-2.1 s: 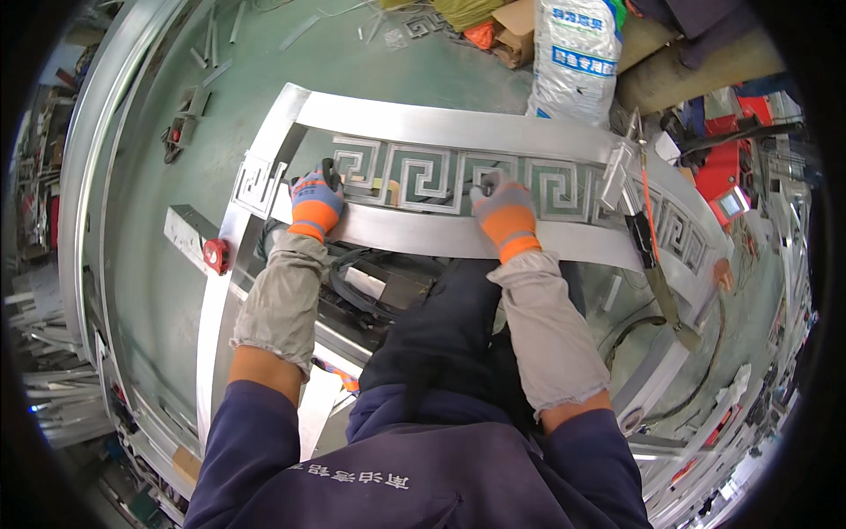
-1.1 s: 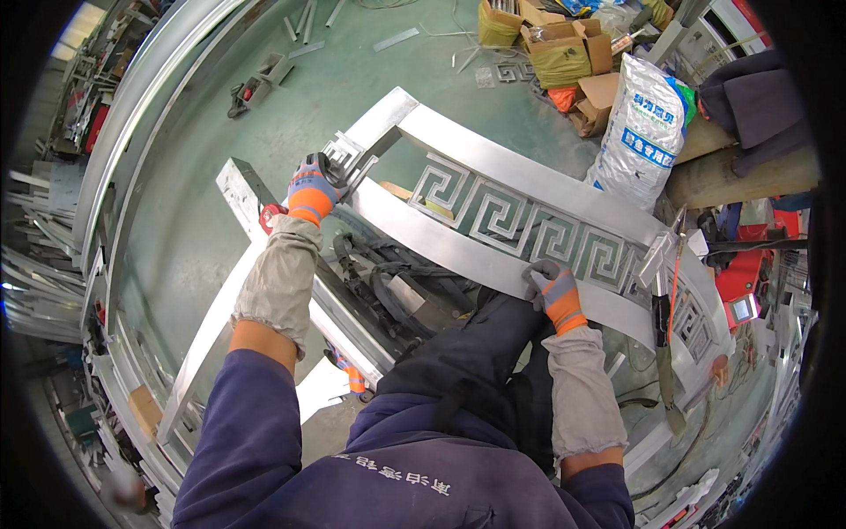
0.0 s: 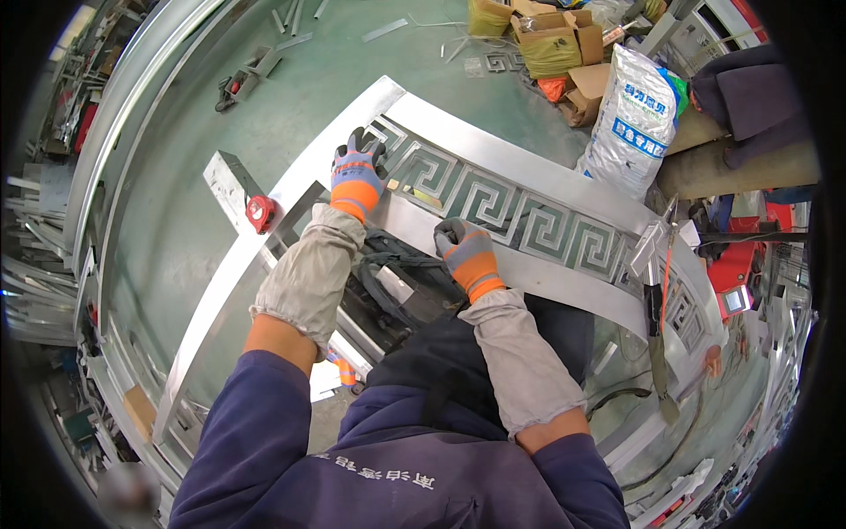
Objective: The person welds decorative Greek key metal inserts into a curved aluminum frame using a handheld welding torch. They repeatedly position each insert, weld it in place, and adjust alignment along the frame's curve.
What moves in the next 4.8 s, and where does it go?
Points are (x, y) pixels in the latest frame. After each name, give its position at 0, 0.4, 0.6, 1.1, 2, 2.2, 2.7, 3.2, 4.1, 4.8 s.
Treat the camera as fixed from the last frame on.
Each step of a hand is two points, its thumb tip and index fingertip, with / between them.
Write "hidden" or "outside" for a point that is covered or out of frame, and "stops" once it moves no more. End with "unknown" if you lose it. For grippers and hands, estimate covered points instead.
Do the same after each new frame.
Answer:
left hand: (385, 180)/(379, 148) (385, 178)/(374, 152) (379, 172)/(362, 148) (385, 170)/(372, 150) (388, 169)/(370, 147) (384, 168)/(367, 146) (386, 166)/(368, 150) (386, 167)/(368, 148) (373, 167)/(373, 155) (369, 175)/(375, 157)
right hand: (440, 233)/(442, 230) (442, 232)/(443, 231) (441, 233)/(442, 232) (440, 232)/(444, 233) (441, 233)/(446, 230) (441, 233)/(445, 231) (441, 233)/(444, 230) (441, 234)/(444, 231) (422, 216)/(423, 207) (388, 191)/(385, 204)

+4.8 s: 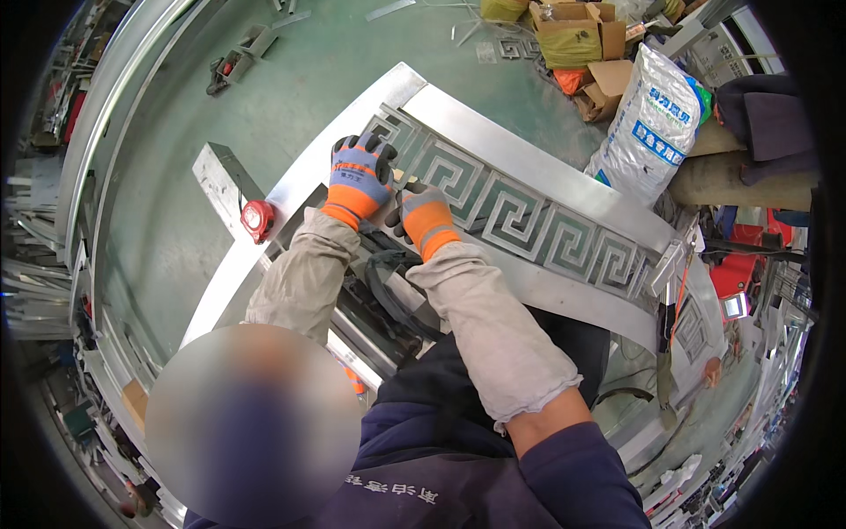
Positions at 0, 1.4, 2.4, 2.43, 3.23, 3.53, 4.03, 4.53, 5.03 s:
left hand: (382, 175)/(389, 155) (376, 159)/(362, 133) (370, 160)/(362, 135) stops
right hand: (401, 192)/(397, 206) (402, 196)/(405, 188) (401, 198)/(398, 194) stops

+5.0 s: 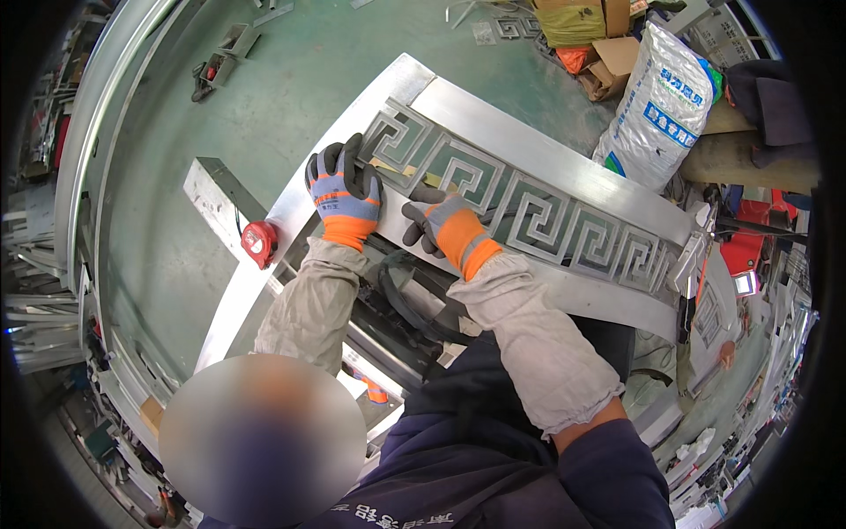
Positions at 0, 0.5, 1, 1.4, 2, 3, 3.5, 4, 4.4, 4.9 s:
left hand: (366, 169)/(361, 139) (369, 174)/(360, 138) (365, 174)/(360, 139) (361, 178)/(359, 140) (362, 178)/(360, 140) (361, 177)/(360, 141) (359, 179)/(359, 140) stops
right hand: (407, 206)/(404, 198) (406, 208)/(404, 201) (405, 208)/(407, 197) (408, 209)/(405, 198) (406, 211)/(409, 197) (408, 209)/(407, 204) (404, 208)/(402, 204) (403, 210)/(403, 201) (403, 209)/(404, 200) (402, 209)/(399, 221)

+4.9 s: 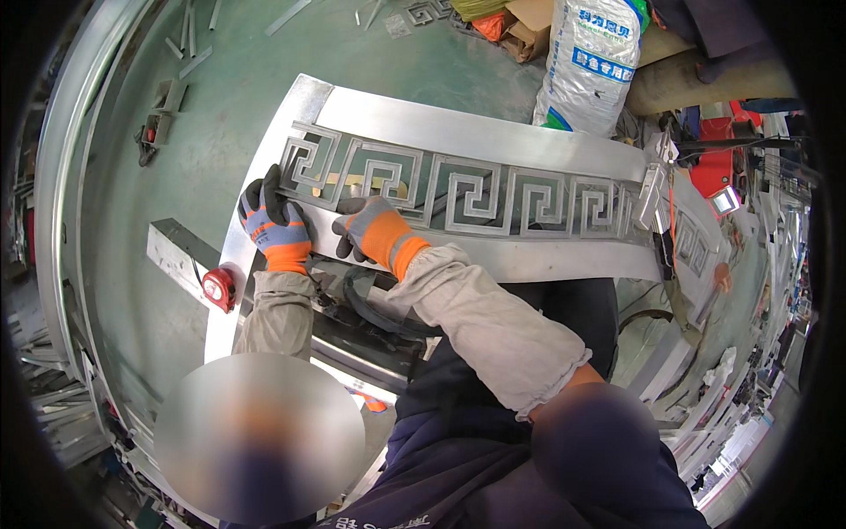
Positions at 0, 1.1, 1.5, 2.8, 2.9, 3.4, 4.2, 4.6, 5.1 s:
small Greek key end insert: (305, 159) (295, 167) (291, 163) (285, 182) stops
long Greek key insert strip: (504, 200) (504, 200) (504, 200) (499, 195) (500, 195) (509, 205) (557, 268) (642, 318) (649, 341)
single Greek key insert segment: (383, 179) (383, 179) (383, 179) (388, 179) (386, 179) (382, 201) (432, 260) (533, 312) (507, 360)
left hand: (286, 208)/(277, 169) (274, 202)/(265, 177) (275, 189)/(264, 177) (359, 189)/(338, 175) (359, 188)/(340, 172) (356, 215)/(333, 194) (410, 278)/(402, 252) (481, 319)/(483, 287) (536, 356)/(553, 330)
right hand: (338, 223)/(339, 235) (329, 239)/(338, 215) (403, 284)/(399, 243) (560, 207)/(564, 205) (560, 206)/(565, 204) (571, 215)/(577, 212) (609, 264)/(614, 256) (634, 319)/(619, 286) (578, 359)/(586, 333)

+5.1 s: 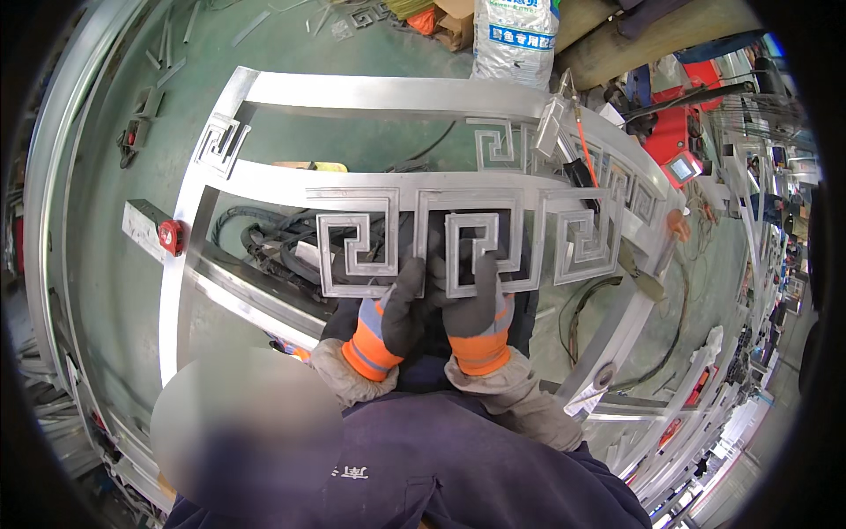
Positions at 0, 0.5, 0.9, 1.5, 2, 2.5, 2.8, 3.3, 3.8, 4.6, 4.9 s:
long Greek key insert strip: (539, 239) (543, 241) (547, 245) (547, 249) (571, 249) (528, 223) (448, 194) (439, 197) stops
single Greek key insert segment: (357, 243) (352, 250) (353, 253) (352, 253) (374, 247) (330, 223) (319, 200) stops
left hand: (406, 258)/(431, 240) (406, 271)/(442, 247) (408, 273)/(443, 248) (407, 275)/(442, 256) (405, 277)/(443, 271) (364, 239)/(390, 225) (342, 210)/(359, 213) (355, 226)/(369, 248) (363, 224)/(352, 176) (365, 230)/(353, 183) (365, 232)/(354, 186)
right hand: (463, 268)/(469, 243) (475, 275)/(468, 260) (484, 276)/(472, 262) (481, 275)/(470, 267) (467, 283)/(495, 259) (458, 261)/(470, 230) (395, 230)/(409, 209) (408, 223)/(405, 220) (400, 230)/(395, 230) (414, 234)/(394, 230) (415, 232)/(393, 231)

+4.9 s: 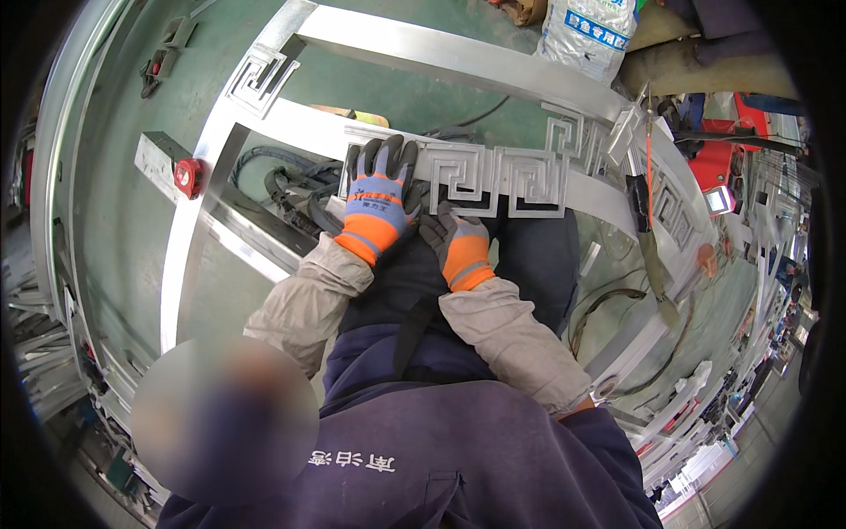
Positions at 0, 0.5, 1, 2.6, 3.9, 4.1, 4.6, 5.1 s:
handheld welding torch: (627, 145) (627, 145) (627, 145) (627, 145) (629, 140) (627, 140) (659, 196) (535, 251)
left hand: (412, 200)/(409, 148) (414, 192)/(408, 140) (403, 206)/(404, 146) (415, 207)/(435, 168) (420, 214)/(437, 170) stops
right hand: (463, 209)/(437, 202) (458, 205)/(437, 197) (442, 198)/(429, 200) (472, 201)/(467, 204) (625, 171)/(652, 144) (621, 172)/(645, 143) (649, 224)/(665, 187) (555, 285)/(567, 236)

